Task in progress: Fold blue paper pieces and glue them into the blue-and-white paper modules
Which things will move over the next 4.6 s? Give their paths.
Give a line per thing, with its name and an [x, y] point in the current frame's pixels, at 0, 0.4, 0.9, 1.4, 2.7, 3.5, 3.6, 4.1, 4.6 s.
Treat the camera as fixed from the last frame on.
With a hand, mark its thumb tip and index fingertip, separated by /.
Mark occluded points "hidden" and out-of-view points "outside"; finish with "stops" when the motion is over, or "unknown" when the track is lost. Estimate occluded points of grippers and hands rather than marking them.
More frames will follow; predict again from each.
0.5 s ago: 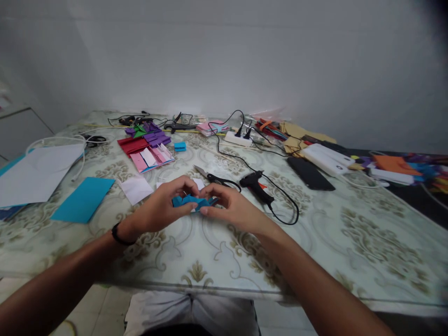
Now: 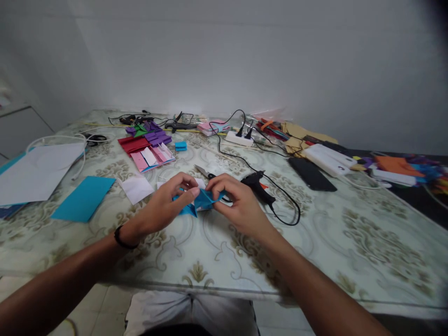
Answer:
left hand: [199, 190]/[199, 191] [205, 218]/[200, 212] [194, 204]/[191, 206] [201, 198]/[195, 208] [193, 199]/[197, 191] [190, 197]/[193, 189] [189, 197]/[192, 191] [193, 199]/[196, 187] [191, 193]/[195, 194]
right hand: [213, 200]/[214, 203] [211, 201]/[205, 194] [209, 204]/[204, 196] [207, 195]/[205, 196] [202, 201]/[199, 182] [199, 200]/[196, 193] [199, 199]/[196, 193] [201, 201]/[196, 193] [204, 197]/[206, 194]

